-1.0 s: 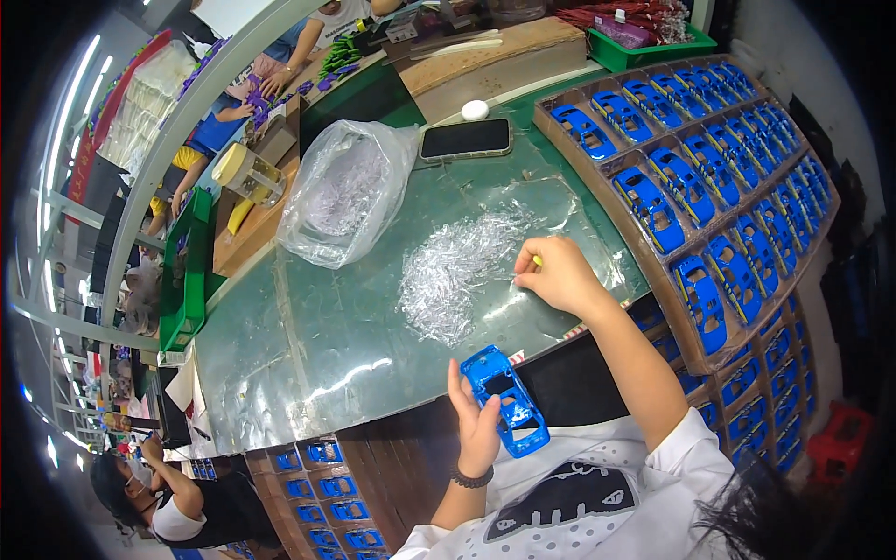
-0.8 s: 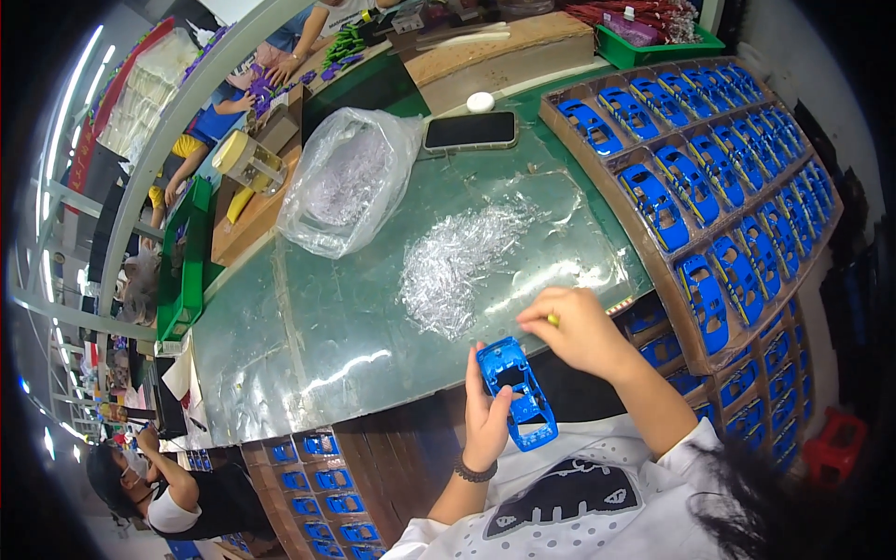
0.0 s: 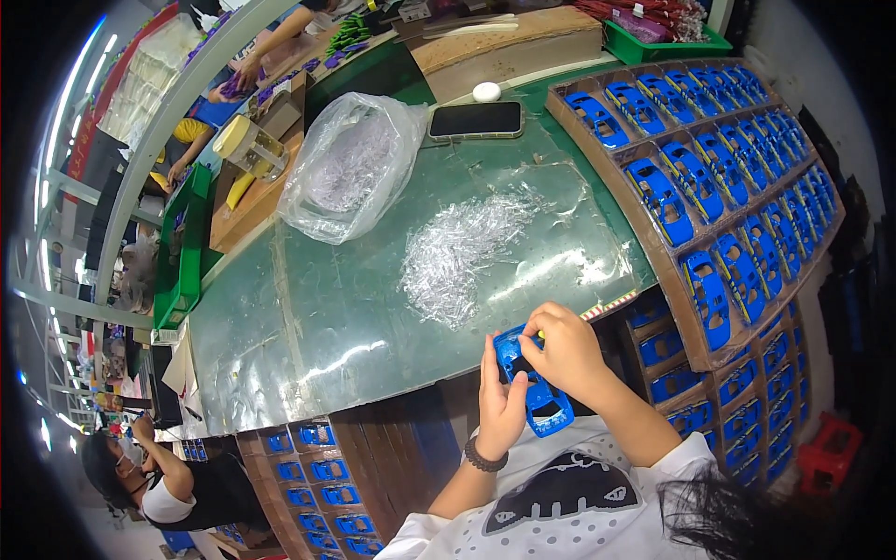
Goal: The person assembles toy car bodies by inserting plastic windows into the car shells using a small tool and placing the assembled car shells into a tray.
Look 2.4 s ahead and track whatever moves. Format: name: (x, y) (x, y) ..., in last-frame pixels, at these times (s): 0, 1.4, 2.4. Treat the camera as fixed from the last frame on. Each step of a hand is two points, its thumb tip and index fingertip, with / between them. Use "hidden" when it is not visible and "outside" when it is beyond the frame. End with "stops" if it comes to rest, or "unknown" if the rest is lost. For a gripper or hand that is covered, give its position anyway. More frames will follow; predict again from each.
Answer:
blue toy car shell: (533, 381) (655, 398) (692, 462)
left hand: (523, 375)/(489, 338) (636, 398)/(667, 383) outside
right hand: (525, 339)/(533, 338) (639, 420)/(642, 377) (675, 475)/(678, 473)

